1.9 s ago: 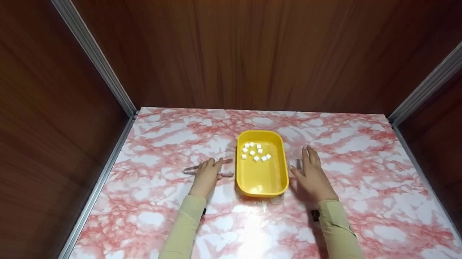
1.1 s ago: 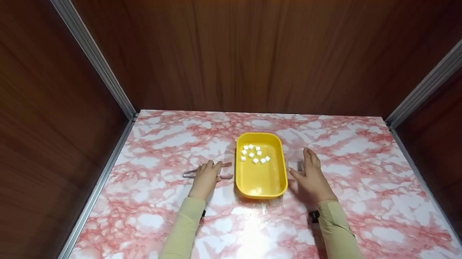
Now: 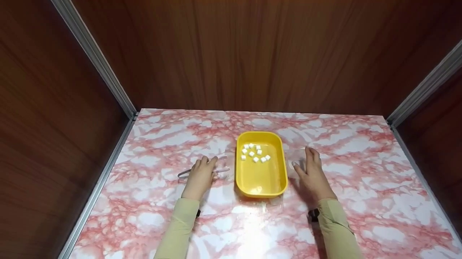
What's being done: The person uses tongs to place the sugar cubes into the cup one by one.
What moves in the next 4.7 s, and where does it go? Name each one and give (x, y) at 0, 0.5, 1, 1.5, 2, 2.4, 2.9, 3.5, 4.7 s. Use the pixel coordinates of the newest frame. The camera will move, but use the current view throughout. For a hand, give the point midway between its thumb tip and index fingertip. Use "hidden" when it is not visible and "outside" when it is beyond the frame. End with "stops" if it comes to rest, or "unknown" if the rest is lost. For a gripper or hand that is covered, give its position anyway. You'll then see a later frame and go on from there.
pink tongs: (204, 169) (206, 165) (211, 163) (214, 162) (221, 158) (228, 156) (236, 151) (245, 148) (250, 149)
left hand: (220, 164) (223, 159) (231, 158) (232, 156) (238, 155) (244, 153) (253, 152) (260, 148) (266, 150)

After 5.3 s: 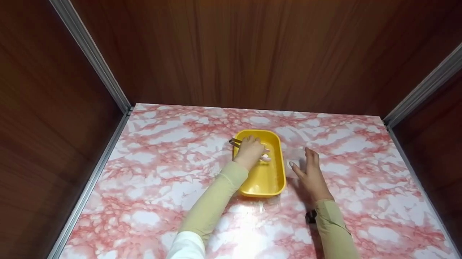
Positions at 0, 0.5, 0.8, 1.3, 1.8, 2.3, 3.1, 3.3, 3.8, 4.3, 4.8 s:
pink tongs: (250, 148) (249, 149) (249, 149) (250, 149) (251, 150) (253, 152) (254, 151) (253, 148) (251, 142) (253, 139) (260, 139)
white sugar cube: (266, 156) (266, 156) (266, 156) (266, 156) (267, 158) (268, 159) (269, 160) (269, 158) (269, 153) (271, 150) (280, 150)
left hand: (268, 149) (267, 150) (263, 150) (265, 152) (269, 156) (269, 156) (271, 157) (268, 154) (266, 147) (267, 143) (275, 142)

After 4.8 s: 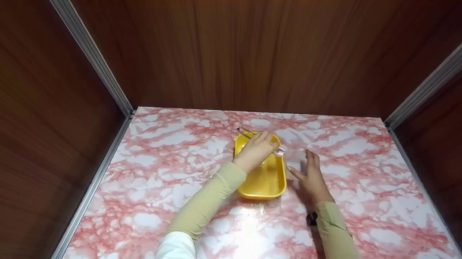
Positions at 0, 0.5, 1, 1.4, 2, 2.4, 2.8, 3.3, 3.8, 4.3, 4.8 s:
pink tongs: (260, 141) (268, 141) (273, 143) (274, 145) (275, 146) (275, 146) (276, 146) (276, 146) (272, 145) (264, 142) (255, 141)
white sugar cube: (280, 152) (287, 152) (292, 155) (293, 157) (293, 158) (294, 159) hidden hidden hidden hidden hidden
left hand: (275, 144) (283, 144) (287, 147) (290, 148) (291, 149) (290, 149) (291, 150) (291, 149) (286, 147) (279, 142) (269, 142)

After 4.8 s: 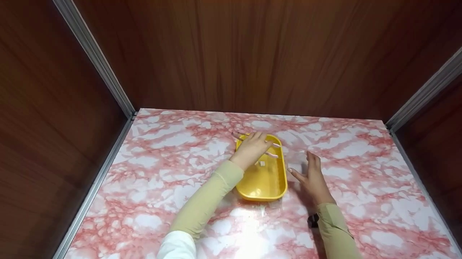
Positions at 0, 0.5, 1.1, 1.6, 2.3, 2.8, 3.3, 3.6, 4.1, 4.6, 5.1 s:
pink tongs: (256, 142) (245, 140) (241, 138) (240, 136) stops
left hand: (270, 143) (260, 142) (256, 140) (255, 139) (252, 140) (253, 139) (254, 142) (254, 143) (253, 145) (251, 144) (250, 141)

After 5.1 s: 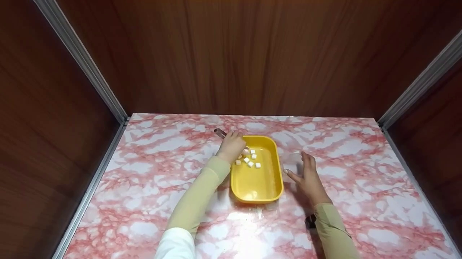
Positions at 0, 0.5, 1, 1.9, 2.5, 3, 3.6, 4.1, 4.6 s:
pink tongs: (232, 140) (229, 136) (234, 134) (255, 140) (269, 145) (272, 150) stops
white sugar cube: (246, 150) (246, 144) (254, 142) (276, 149) (289, 155) (291, 161) (291, 162) (290, 163) hidden
left hand: (244, 143) (244, 138) (249, 136) (270, 141) (283, 148) (287, 153) stops

